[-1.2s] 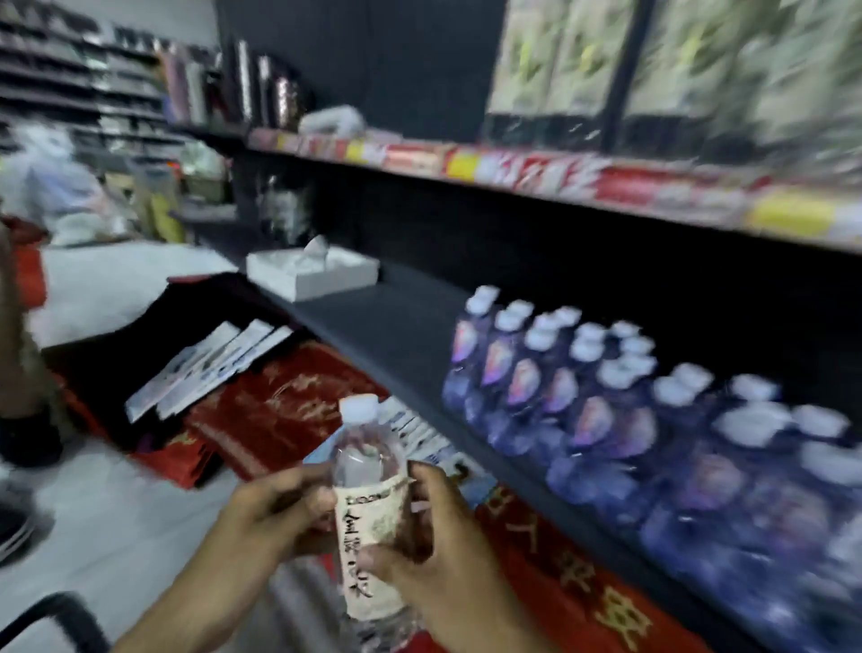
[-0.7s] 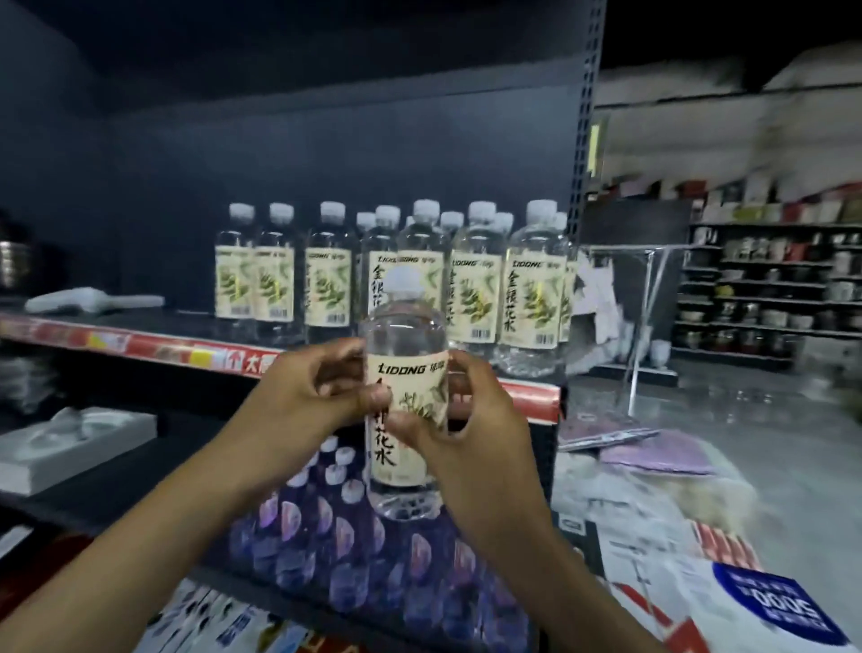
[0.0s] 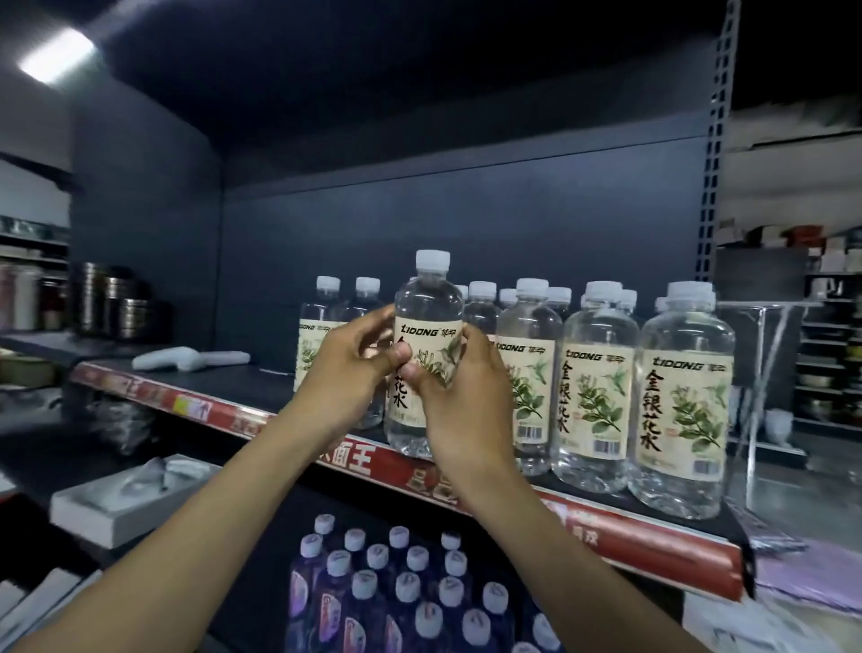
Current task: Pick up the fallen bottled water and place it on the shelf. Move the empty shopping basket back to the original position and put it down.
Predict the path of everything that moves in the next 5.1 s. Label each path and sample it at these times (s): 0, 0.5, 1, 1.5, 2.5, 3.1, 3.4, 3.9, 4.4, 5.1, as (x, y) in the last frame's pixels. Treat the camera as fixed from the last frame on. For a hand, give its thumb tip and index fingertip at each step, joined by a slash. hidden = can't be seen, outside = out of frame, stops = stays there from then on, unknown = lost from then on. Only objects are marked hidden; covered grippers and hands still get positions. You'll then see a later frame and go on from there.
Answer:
left hand: (405, 348)/(414, 307) (400, 408)/(397, 359) (392, 405)/(395, 367) (395, 398)/(396, 366) outside unknown
right hand: (401, 365)/(445, 327) (412, 433)/(452, 329) (426, 440)/(434, 339) (441, 448)/(435, 337) outside unknown

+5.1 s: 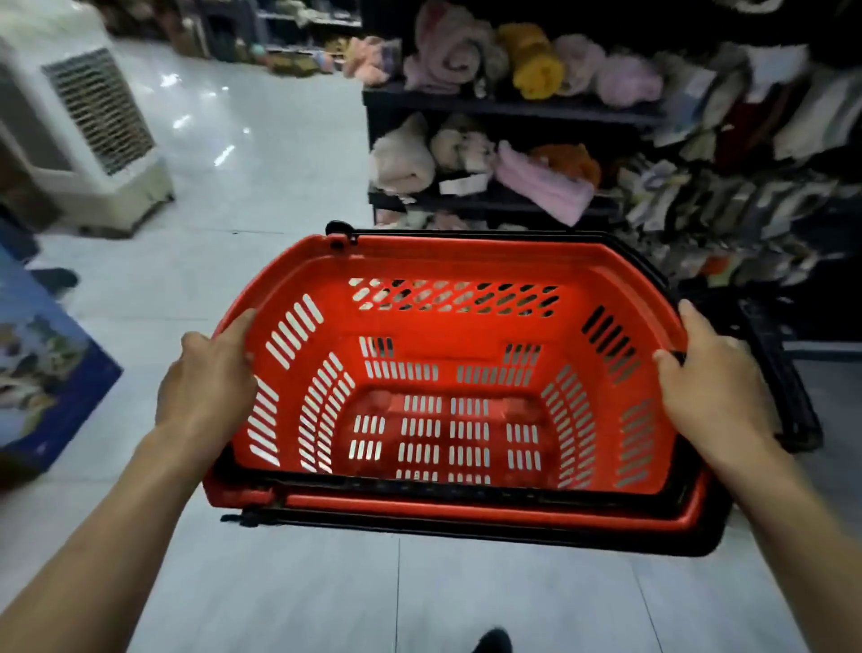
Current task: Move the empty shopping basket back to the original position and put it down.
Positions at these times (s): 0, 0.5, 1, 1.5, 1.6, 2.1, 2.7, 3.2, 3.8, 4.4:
red shopping basket with black handles: (451, 393) (190, 352) outside outside outside hidden hidden hidden hidden hidden
left hand: (249, 344)/(251, 298) outside outside unknown
right hand: (659, 350)/(686, 299) (290, 212)/(278, 173) outside outside outside unknown

